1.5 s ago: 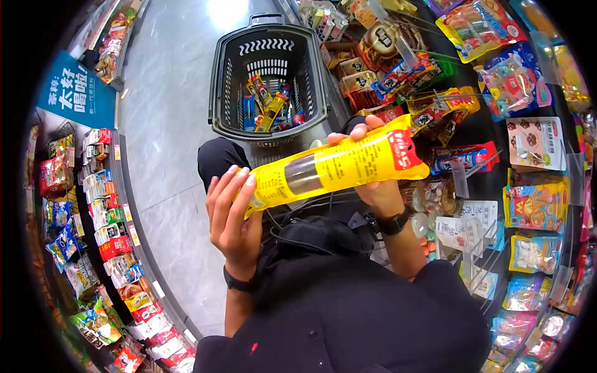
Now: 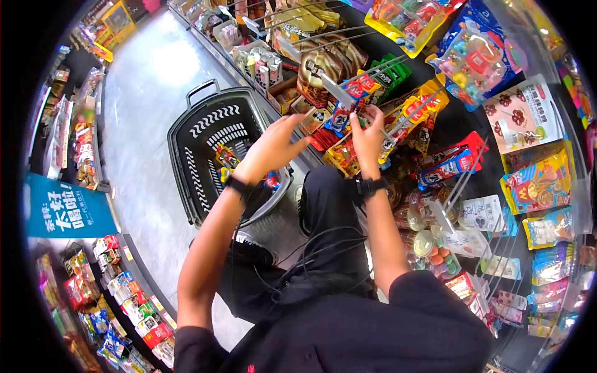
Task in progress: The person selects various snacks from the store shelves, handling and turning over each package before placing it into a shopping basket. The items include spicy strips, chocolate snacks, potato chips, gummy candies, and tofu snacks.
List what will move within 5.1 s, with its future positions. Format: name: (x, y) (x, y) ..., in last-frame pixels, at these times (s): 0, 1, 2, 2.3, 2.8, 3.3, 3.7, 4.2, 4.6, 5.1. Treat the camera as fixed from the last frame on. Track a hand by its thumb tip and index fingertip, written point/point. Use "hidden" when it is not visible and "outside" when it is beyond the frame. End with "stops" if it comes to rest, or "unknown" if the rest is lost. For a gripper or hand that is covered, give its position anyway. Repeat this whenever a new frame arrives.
long blue snack pack: (349, 104) (319, 158) (281, 276) (275, 274) (273, 233) (270, 237) (257, 236) (264, 234) (226, 190) (220, 179)
left hand: (307, 141)/(303, 120) (314, 206)/(292, 186) (240, 323)/(222, 331) (235, 325)/(220, 335) (278, 303)/(269, 297) (282, 293)/(278, 290) (282, 295)/(282, 288) (269, 267)/(258, 250) (230, 195)/(219, 186) (277, 211)/(278, 192)
right hand: (352, 114)/(369, 106) (343, 157)/(342, 142) (301, 321)/(274, 255) (300, 316)/(266, 252) (283, 267)/(278, 244) (282, 264)/(278, 249) (280, 269)/(274, 255) (260, 248)/(270, 241) (225, 181)/(230, 184) (304, 196)/(298, 189)

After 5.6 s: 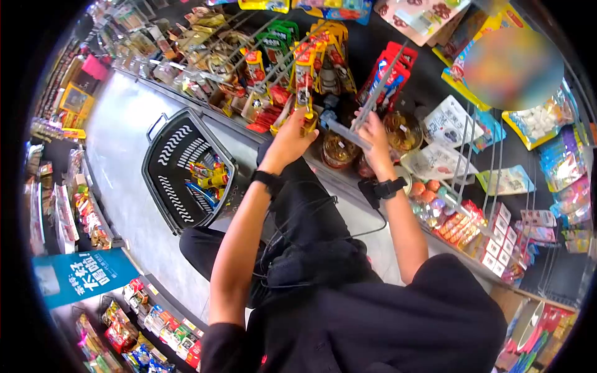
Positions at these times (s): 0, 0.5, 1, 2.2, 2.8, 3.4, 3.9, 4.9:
long yellow snack pack: (304, 89) (302, 81) (288, 126) (176, 230) (186, 194) (167, 185) stops
left hand: (315, 132)/(305, 109) (307, 100)/(297, 93) (302, 159)/(289, 150) (193, 266)/(176, 264) (194, 213)/(191, 209) (163, 197)/(168, 196) (215, 187)/(210, 171) (251, 101)/(242, 81)
right hand: (354, 121)/(362, 107) (295, 84)/(310, 64) (274, 116)/(282, 103) (170, 240)/(164, 218) (186, 194)/(194, 194) (198, 174)/(199, 167) (318, 156)/(317, 155) (247, 79)/(261, 61)

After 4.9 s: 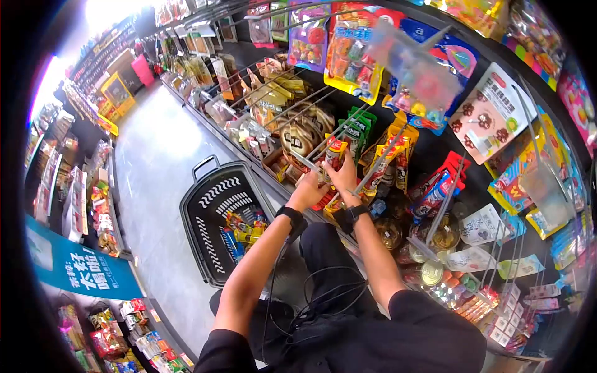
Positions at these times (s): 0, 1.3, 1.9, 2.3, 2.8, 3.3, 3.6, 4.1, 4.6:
long yellow snack pack: (332, 162) (282, 292) (286, 297) (285, 289) (282, 288) (246, 255) (246, 260) stops
left hand: (326, 187)/(319, 163) (291, 353)/(275, 338) (286, 358)/(289, 342) (291, 352)/(283, 339) (273, 322)/(270, 318) (233, 264)/(224, 256) (252, 295)/(246, 283) (252, 270)/(247, 257) (190, 342)/(184, 339)
right hand: (324, 163)/(340, 148) (263, 326)/(258, 310) (270, 332)/(256, 323) (266, 329)/(266, 313) (267, 303)/(267, 299) (241, 261)/(239, 245) (287, 265)/(285, 254) (347, 234)/(350, 219) (346, 219)/(347, 207)

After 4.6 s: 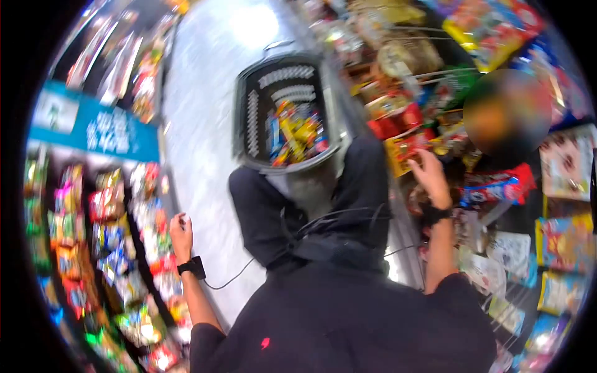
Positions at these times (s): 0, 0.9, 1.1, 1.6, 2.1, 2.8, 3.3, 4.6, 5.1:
red stool: hidden (328, 236) (322, 234) hidden hidden hidden (313, 239) (337, 234) hidden
left hand: (189, 221)/(184, 216) (287, 302)/(284, 294) (278, 308)/(272, 304) (214, 279)/(226, 281) (222, 246)/(230, 245) unknown
right hand: (411, 161)/(416, 150) (394, 258)/(391, 261) (397, 288)/(399, 293) (389, 311)/(393, 313) (383, 271)/(383, 265) (374, 263)/(376, 255) (368, 250)/(370, 244) (380, 260)/(381, 258) (373, 222)/(374, 223)

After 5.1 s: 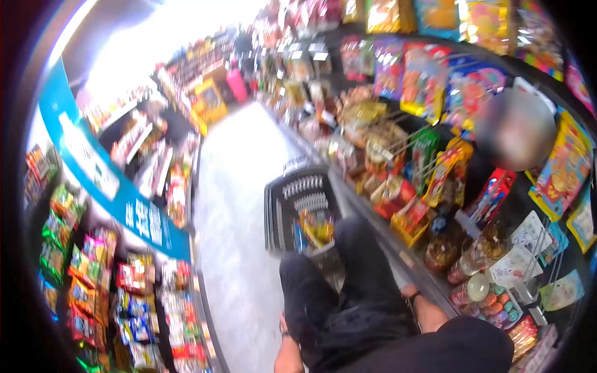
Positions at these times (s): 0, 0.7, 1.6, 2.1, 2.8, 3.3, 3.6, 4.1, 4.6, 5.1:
right hand: (400, 290)/(401, 292) (388, 273)/(392, 277) (395, 256)/(395, 261) (411, 264)/(406, 269) (411, 210)/(404, 207) (426, 184)/(414, 183) (443, 204)/(436, 200) (287, 277)/(273, 244) (326, 205)/(323, 200) (378, 153)/(387, 152)

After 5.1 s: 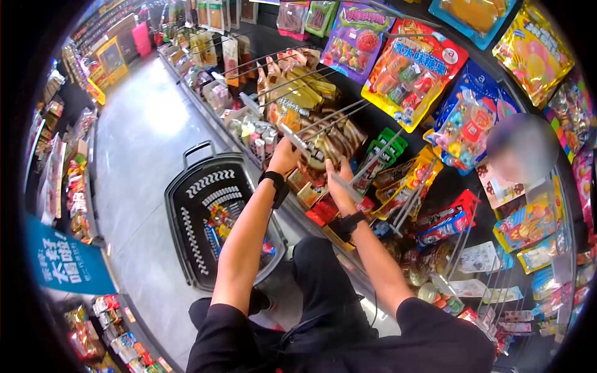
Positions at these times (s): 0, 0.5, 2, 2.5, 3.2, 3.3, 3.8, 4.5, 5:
brown swirl chocolate snack bag: (317, 154) (269, 207) (225, 227) (233, 232) stops
brown swirl chocolate snack bag: hidden (328, 148) (328, 148) (328, 148) (322, 153) (318, 162) (276, 223) (283, 299) (235, 258)
left hand: (301, 150)/(298, 136) (253, 193)/(262, 189) (226, 249)/(226, 247) (254, 214)/(249, 202) (318, 164)/(313, 159) (304, 172)/(301, 168) (256, 244)/(269, 238) (252, 337)/(229, 340) (225, 276)/(220, 275)
right hand: (325, 162)/(334, 157) (282, 204)/(277, 196) (232, 231)/(234, 231) (283, 206)/(283, 196) (332, 156)/(332, 157) (326, 163)/(326, 167) (294, 225)/(287, 220) (277, 289)/(259, 271) (243, 258)/(249, 248)

